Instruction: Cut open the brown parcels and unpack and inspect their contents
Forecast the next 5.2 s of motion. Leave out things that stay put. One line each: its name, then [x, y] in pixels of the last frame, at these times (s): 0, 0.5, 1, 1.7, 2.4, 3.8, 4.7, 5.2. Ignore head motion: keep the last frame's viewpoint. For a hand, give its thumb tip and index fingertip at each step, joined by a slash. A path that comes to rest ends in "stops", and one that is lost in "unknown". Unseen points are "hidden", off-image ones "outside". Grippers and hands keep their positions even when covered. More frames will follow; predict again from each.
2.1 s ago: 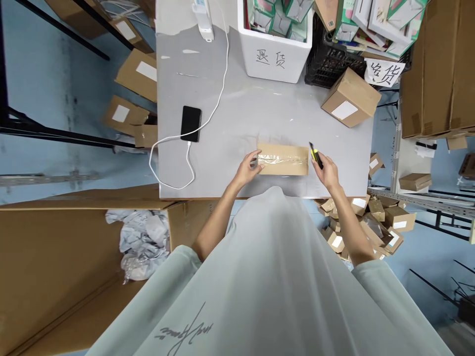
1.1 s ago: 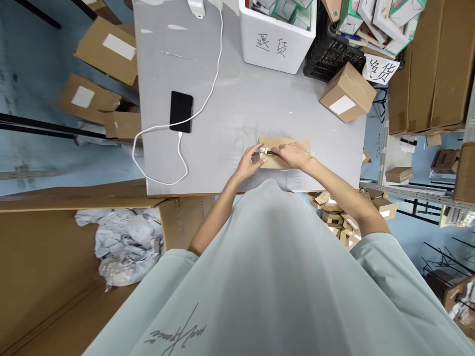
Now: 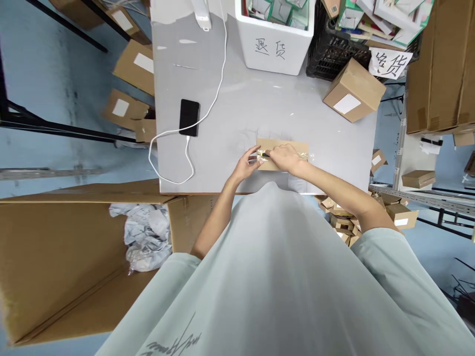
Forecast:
small brown cardboard box: [283, 155] [281, 156] [283, 156] [277, 155] [268, 154] [265, 159] stops
yellow and black utility knife: [266, 154] [312, 157] [319, 160] [310, 165] [305, 168] hidden [300, 166] [301, 162]
left hand: [264, 162]/[260, 146] [263, 161]/[258, 147] [279, 170]/[282, 157] [273, 171]/[275, 158] [265, 170]/[263, 156] [282, 176]/[280, 165] [278, 157]/[276, 143] [279, 157]/[273, 145]
right hand: [274, 157]/[269, 156] [317, 158]/[311, 157] [320, 162]/[314, 158] [306, 164]/[300, 164] [300, 161]/[294, 165] unknown

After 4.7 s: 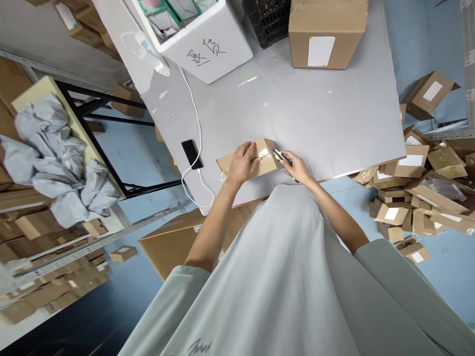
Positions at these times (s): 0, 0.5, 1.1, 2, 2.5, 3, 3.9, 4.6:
small brown cardboard box: [249, 160] [247, 162] [247, 162] [249, 163] [250, 165] [251, 166] [268, 150] [270, 156]
yellow and black utility knife: [284, 160] [282, 155] [280, 154] hidden hidden [309, 167] stops
left hand: [260, 158]/[256, 143] [262, 157]/[255, 145] [261, 157]/[256, 145] [263, 160]/[260, 148] [264, 159]/[262, 147] [237, 170]/[230, 155] unknown

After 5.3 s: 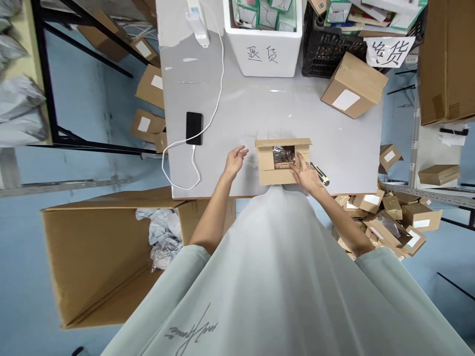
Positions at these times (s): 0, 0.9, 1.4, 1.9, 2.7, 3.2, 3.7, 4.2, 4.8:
small brown cardboard box: [283, 161] [283, 159] [286, 167] [285, 160] [288, 152] stops
stack of wrapped orange packets: [284, 156] [284, 156] [288, 167] [287, 156] [231, 137] [234, 150] stops
left hand: [245, 150]/[246, 147] [264, 171]/[263, 163] [278, 171]/[284, 159] [275, 161]/[278, 159] [228, 148]/[224, 146] [253, 166]/[253, 151] [251, 170]/[255, 168] [258, 173]/[259, 164] [271, 154]/[269, 144]
right hand: [293, 171]/[290, 165] [307, 167]/[312, 154] [303, 171]/[304, 159] [304, 163]/[302, 152] [303, 159]/[307, 151] [303, 162]/[306, 156] [304, 166]/[306, 160] stops

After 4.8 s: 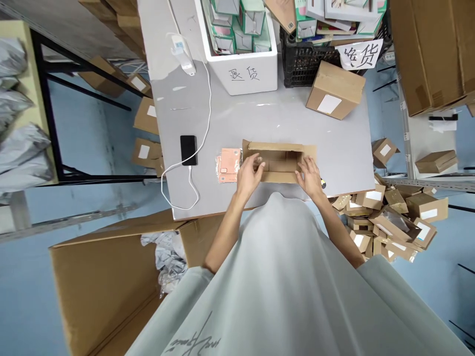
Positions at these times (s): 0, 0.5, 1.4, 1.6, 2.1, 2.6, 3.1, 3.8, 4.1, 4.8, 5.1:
small brown cardboard box: [279, 162] [278, 155] [352, 160] stops
orange illustrated card pack: hidden hidden hidden hidden [231, 158] [246, 163] [266, 170] [281, 173] [284, 172] [282, 176] [281, 176]
clear plastic bag: hidden hidden hidden hidden hidden hidden [260, 169] [265, 161] [265, 164] [268, 168] [270, 174]
left hand: [262, 164]/[259, 155] [250, 161]/[250, 165] [278, 154]/[276, 148] [235, 167]/[231, 162] [242, 169]/[227, 158] unknown
right hand: [297, 171]/[296, 164] [305, 166]/[305, 177] [334, 174]/[339, 165] [287, 172]/[285, 166] [256, 180]/[252, 178] [263, 175]/[265, 172] [278, 163]/[279, 160] [293, 162]/[291, 159] [295, 161]/[293, 159] [290, 164]/[292, 164] [286, 165]/[288, 165]

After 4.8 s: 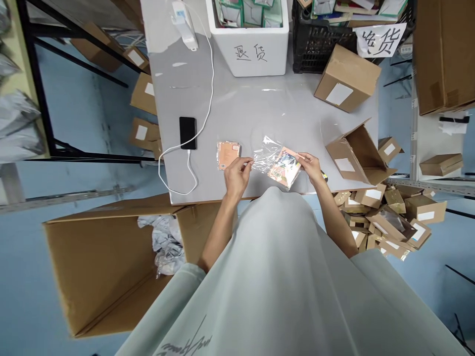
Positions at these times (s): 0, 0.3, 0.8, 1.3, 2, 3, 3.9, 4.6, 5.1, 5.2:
orange illustrated card pack: [284, 167] [283, 167] [275, 166] [278, 167] [274, 162] [274, 164] [269, 164] [257, 158] [263, 160] [266, 160]
clear plastic bag: [270, 158] [272, 165] [275, 168] [272, 170] [273, 168] [274, 174] [285, 173] [279, 178] [275, 183] [274, 182]
left hand: [253, 162]/[253, 163] [266, 170]/[265, 172] [274, 177]/[277, 176] [263, 168]/[263, 168] [270, 162]/[272, 161] [274, 167]/[268, 163] [258, 169]/[255, 169] [247, 167]/[244, 168] [252, 169]/[249, 170] [255, 171]/[253, 171]
right hand: [294, 156]/[295, 156] [289, 157]/[290, 156] [273, 170]/[276, 174] unknown

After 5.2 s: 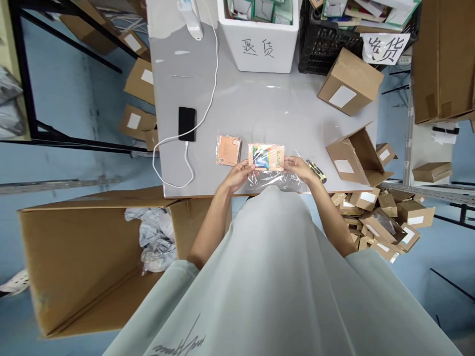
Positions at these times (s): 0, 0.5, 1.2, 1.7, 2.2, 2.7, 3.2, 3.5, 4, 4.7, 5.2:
orange illustrated card pack: [266, 157] [270, 158] [299, 159] [284, 157] stops
clear plastic bag: [275, 179] [270, 180] [250, 160] [265, 163] [295, 168] [323, 163] [368, 161] [353, 154] hidden hidden hidden
orange illustrated card pack: hidden hidden hidden hidden hidden hidden hidden hidden hidden [233, 151] [260, 155]
left hand: [257, 167]/[255, 167] [254, 156]/[254, 162] [223, 152]/[220, 154] [263, 155]/[262, 155] [291, 172]/[288, 146] [321, 162]/[322, 157] [366, 156]/[370, 156] [350, 150]/[352, 150] [259, 151]/[260, 145] [243, 167]/[226, 155] [254, 162]/[259, 164]
right hand: [277, 165]/[282, 166] [280, 164]/[287, 166] [305, 160]/[306, 161] [281, 160]/[280, 150] [302, 148]/[300, 149] [318, 168]/[321, 166] [374, 158]/[362, 166] [352, 157]/[350, 154] [359, 160]/[360, 156] [278, 162]/[276, 161] [261, 159]/[266, 161]

